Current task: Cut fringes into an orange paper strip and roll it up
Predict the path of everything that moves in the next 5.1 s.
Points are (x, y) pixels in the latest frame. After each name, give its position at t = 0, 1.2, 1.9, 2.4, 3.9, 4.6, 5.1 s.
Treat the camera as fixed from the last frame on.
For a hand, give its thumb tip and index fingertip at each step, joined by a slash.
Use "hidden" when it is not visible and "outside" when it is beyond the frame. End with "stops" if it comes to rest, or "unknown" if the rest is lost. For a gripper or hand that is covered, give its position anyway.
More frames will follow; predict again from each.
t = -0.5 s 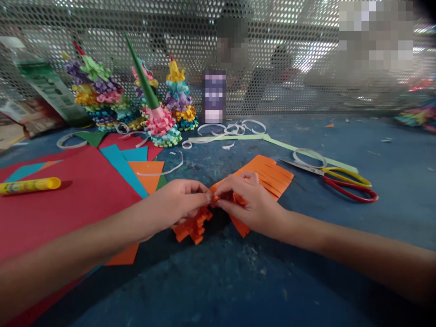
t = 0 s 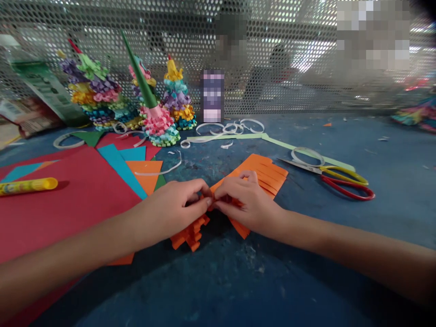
fringed orange paper strip: (235, 174) (231, 174) (235, 174) (219, 197) (227, 167) stops
left hand: (212, 200)/(210, 205) (212, 198)/(206, 206) (206, 212)/(201, 208) (183, 191)/(186, 196) (208, 198)/(204, 199) (204, 197)/(207, 198) (205, 195)/(207, 194)
right hand: (215, 203)/(218, 204) (215, 204)/(214, 203) (216, 207)/(215, 210) (223, 196)/(210, 190) (214, 198)/(216, 200) stops

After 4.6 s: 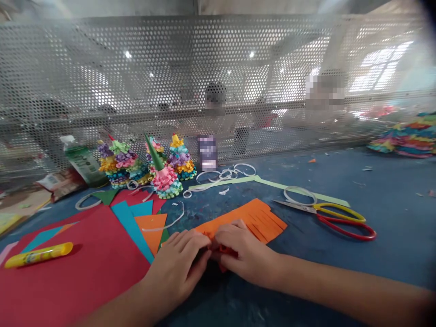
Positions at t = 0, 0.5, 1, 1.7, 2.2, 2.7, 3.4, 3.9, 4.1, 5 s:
left hand: (206, 253)/(210, 253) (208, 250)/(210, 248) (207, 253)/(209, 253) (211, 254)/(207, 262) (207, 263)/(212, 262) (209, 257)/(210, 259) stops

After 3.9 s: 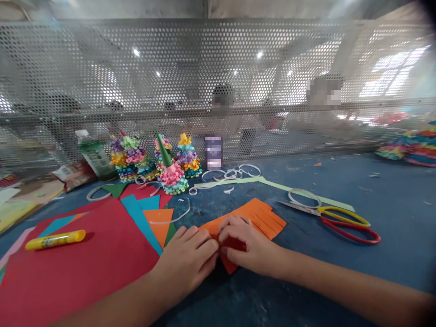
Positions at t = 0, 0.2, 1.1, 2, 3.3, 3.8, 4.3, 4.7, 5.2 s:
fringed orange paper strip: (230, 215) (230, 215) (231, 215) (234, 213) (239, 212) (240, 210) (237, 212) (243, 213) (228, 255)
left hand: (216, 250)/(214, 253) (215, 251)/(216, 251) (215, 250)/(214, 251) (216, 250)/(215, 251) (214, 248)/(215, 248) (215, 249)/(213, 250) (215, 250)/(214, 253) (215, 250)/(214, 251) (211, 240)/(211, 241)

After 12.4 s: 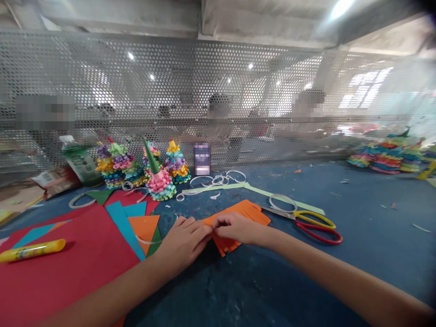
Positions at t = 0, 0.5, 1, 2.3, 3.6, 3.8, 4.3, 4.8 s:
fringed orange paper strip: (219, 214) (222, 214) (226, 245) (227, 249) (226, 252) stops

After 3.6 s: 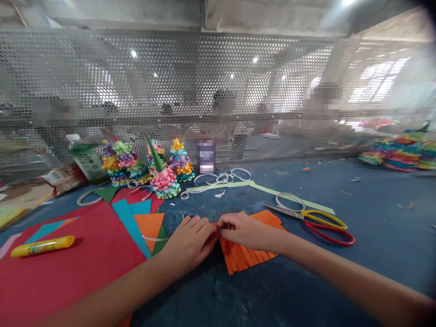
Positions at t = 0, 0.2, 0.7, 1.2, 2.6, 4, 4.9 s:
fringed orange paper strip: (232, 252) (232, 253) (231, 254) (231, 254) (228, 247) (229, 222) (227, 222)
left hand: (214, 237)/(213, 236) (214, 236)/(211, 237) (211, 235)/(212, 233) (211, 236)/(212, 233) (225, 265)/(215, 253) (214, 236)/(211, 236) (214, 236)/(213, 239)
right hand: (224, 232)/(223, 237) (223, 231)/(223, 238) (223, 231)/(223, 237) (224, 233)/(223, 237) (223, 224)/(219, 228) (220, 239)/(221, 243) (222, 236)/(219, 237)

